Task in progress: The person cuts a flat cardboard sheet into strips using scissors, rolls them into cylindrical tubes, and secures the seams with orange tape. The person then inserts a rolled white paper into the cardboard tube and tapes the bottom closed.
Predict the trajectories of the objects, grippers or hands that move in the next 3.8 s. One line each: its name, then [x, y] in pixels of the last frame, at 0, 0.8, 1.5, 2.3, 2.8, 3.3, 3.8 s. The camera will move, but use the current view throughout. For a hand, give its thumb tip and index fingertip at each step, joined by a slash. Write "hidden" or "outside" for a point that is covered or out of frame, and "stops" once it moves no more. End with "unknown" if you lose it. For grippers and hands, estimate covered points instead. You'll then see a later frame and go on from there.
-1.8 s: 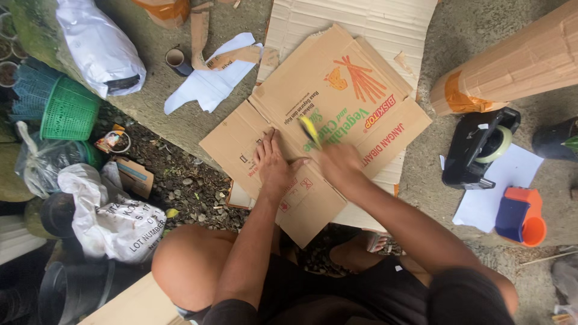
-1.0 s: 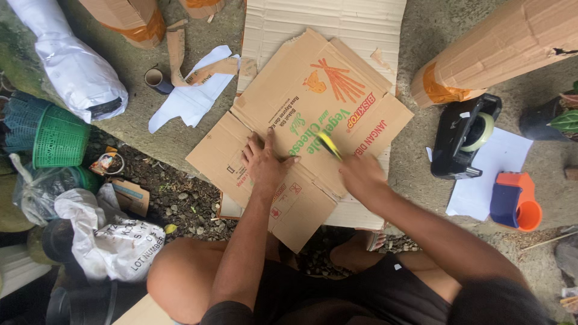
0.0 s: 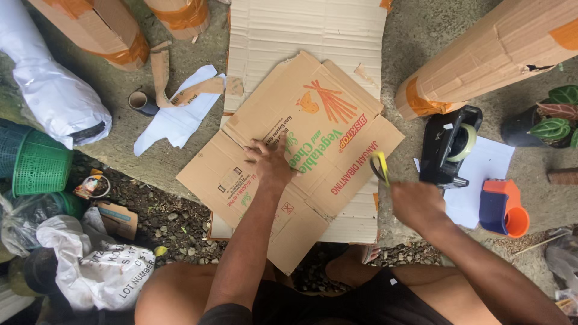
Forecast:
yellow-handled scissors: [383, 172] [393, 155] [392, 162] [415, 206] stops
printed brown cardboard sheet: [294, 159] [294, 159] [294, 159] [301, 160] [304, 153] [305, 144] [301, 138]
left hand: [300, 177]/[283, 133] [299, 179]/[283, 134] [299, 180]/[283, 133] [268, 239]/[286, 219] [276, 233]/[287, 218] [282, 220]/[286, 218] [296, 204]/[285, 206]
right hand: [406, 197]/[397, 186] [408, 178]/[409, 177] [406, 186]/[407, 183] [298, 273]/[305, 241] [340, 247]/[329, 233] [344, 227]/[337, 226] [322, 215]/[314, 197]

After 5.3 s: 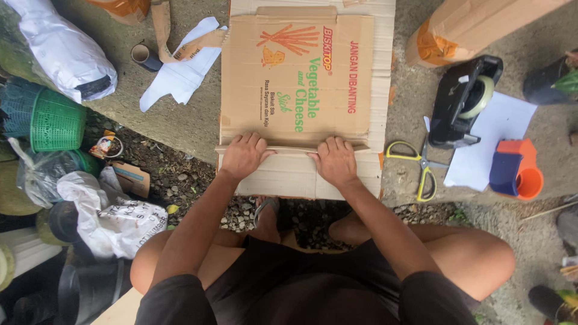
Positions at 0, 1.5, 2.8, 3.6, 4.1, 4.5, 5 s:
printed brown cardboard sheet: [295, 86] [299, 78] [298, 69] [302, 70] [304, 71] [304, 58] [308, 58]
left hand: [272, 154]/[257, 148] [294, 134]/[279, 111] [288, 120]/[285, 87] [303, 105]/[294, 76] [305, 102]/[291, 76] [311, 59]/[292, 55] [303, 33]/[304, 7]
right hand: [310, 154]/[322, 150] [304, 131]/[313, 111] [298, 107]/[325, 83] [310, 97]/[331, 83] [318, 99]/[332, 79] [321, 69]/[338, 67] [314, 90]/[329, 51]

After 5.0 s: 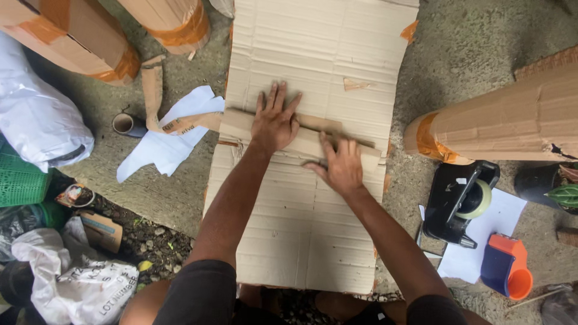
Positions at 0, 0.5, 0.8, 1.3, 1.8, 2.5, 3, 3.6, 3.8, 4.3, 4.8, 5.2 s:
printed brown cardboard sheet: [302, 137] [305, 123] [305, 129] [306, 127] [303, 125] [296, 125] [290, 153] [296, 225] [267, 239] [384, 291] [361, 234] [292, 189]
left hand: [299, 114]/[301, 90] [293, 110]/[284, 112] [291, 106]/[283, 111] [289, 107]/[282, 111] [297, 108]/[292, 108] [280, 78]/[273, 95] [311, 169]/[280, 160] [307, 235]/[256, 209] [295, 238]/[275, 219] [276, 230]/[255, 201] [280, 231]/[272, 207] [203, 231]/[196, 216]
right hand: [306, 169]/[324, 134] [314, 134]/[334, 125] [403, 130]/[367, 145] [382, 104]/[370, 120] [325, 93]/[314, 106] [300, 97]/[308, 97] [324, 185]/[335, 175] [329, 267]/[338, 273] outside outside outside [401, 201]/[404, 196]

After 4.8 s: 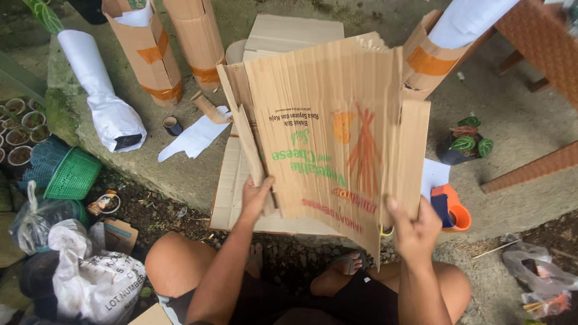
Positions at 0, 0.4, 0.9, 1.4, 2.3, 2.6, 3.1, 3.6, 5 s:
printed brown cardboard sheet: [321, 144] [281, 149] [268, 169] [264, 165] [245, 51] [268, 44] [314, 69] [408, 82] [269, 40]
taped cardboard tube with white paper roll inside: [436, 52] [436, 52] [436, 52] [425, 60] [378, 108] [337, 133] [356, 149] [365, 164] [337, 162]
left hand: [274, 176]/[268, 167] [219, 183]/[214, 176] [215, 188]/[219, 190] [212, 187]/[214, 186] [227, 134]/[220, 102] [272, 140]/[262, 123] [297, 169]/[288, 149] [299, 166]/[293, 130] [304, 167]/[259, 117]
right hand: [393, 202]/[398, 195] [352, 151]/[354, 151] [354, 133]/[411, 137] [361, 118]/[417, 124] [309, 186]/[344, 165] [292, 195]/[334, 171] [315, 196]/[352, 154] [307, 200]/[349, 145] [335, 149]/[329, 137]

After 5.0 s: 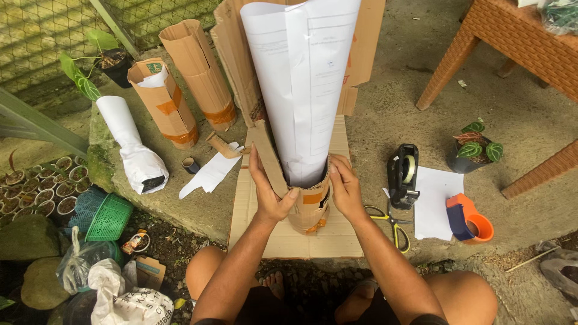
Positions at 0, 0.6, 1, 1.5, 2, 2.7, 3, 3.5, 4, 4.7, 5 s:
printed brown cardboard sheet: [253, 81] [252, 72] [250, 66] [360, 77] [397, 132] [407, 149] [398, 126] [378, 106] [349, 110] [333, 106] [312, 96]
taped cardboard tube with white paper roll inside: [308, 176] [307, 172] [308, 172] [307, 169] [320, 176] [329, 182] [331, 179] [296, 223] [300, 212] [294, 219] [294, 213]
left hand: [297, 187]/[253, 147] [293, 183]/[252, 145] [290, 181]/[256, 142] [291, 178]/[254, 142] [312, 198]/[277, 144] [315, 205]/[282, 138] [318, 202]/[287, 137] [312, 186]/[296, 131] [322, 177]/[294, 121] [309, 175]/[263, 128] [306, 183]/[260, 129]
right hand: [331, 168]/[325, 157] [324, 132]/[311, 130] [321, 129]/[307, 128] [357, 128]/[340, 119] [360, 182]/[354, 168] [348, 255]/[360, 217] [342, 250]/[366, 207] [309, 219]/[354, 182] [323, 199]/[360, 153] [313, 204]/[332, 151] [315, 199]/[323, 140]

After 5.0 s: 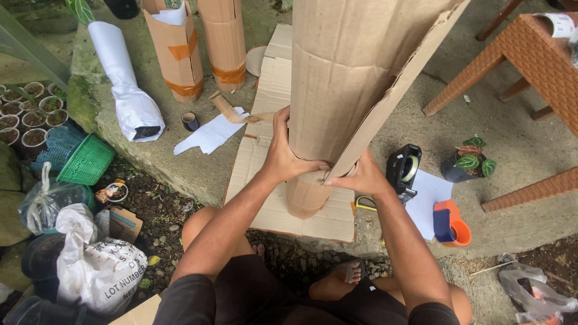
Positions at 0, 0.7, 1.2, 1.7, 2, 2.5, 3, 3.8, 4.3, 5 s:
printed brown cardboard sheet: [352, 81] [364, 87] [353, 113] [343, 110] [330, 102] [334, 83] [332, 69] [336, 95] [335, 87] [328, 101]
taped cardboard tube with white paper roll inside: [307, 194] [311, 203] [315, 204] [315, 211] [307, 215] [307, 214] [303, 202] [305, 205] [303, 203] [308, 202]
left hand: [328, 168]/[293, 103] [339, 166]/[286, 116] [342, 165]/[279, 118] [346, 166]/[284, 124] [340, 165]/[281, 124] [328, 161]/[291, 123] [332, 160]/[292, 111] [326, 180]/[292, 108] [324, 174]/[293, 99] [321, 177]/[289, 108]
right hand: [328, 184]/[347, 128] [333, 184]/[345, 160] [355, 184]/[356, 166] [342, 184]/[342, 168] [333, 180]/[355, 160] [316, 180]/[348, 162] [328, 171]/[349, 151] [320, 174]/[340, 161] [316, 174]/[336, 164] [284, 208]/[335, 190]

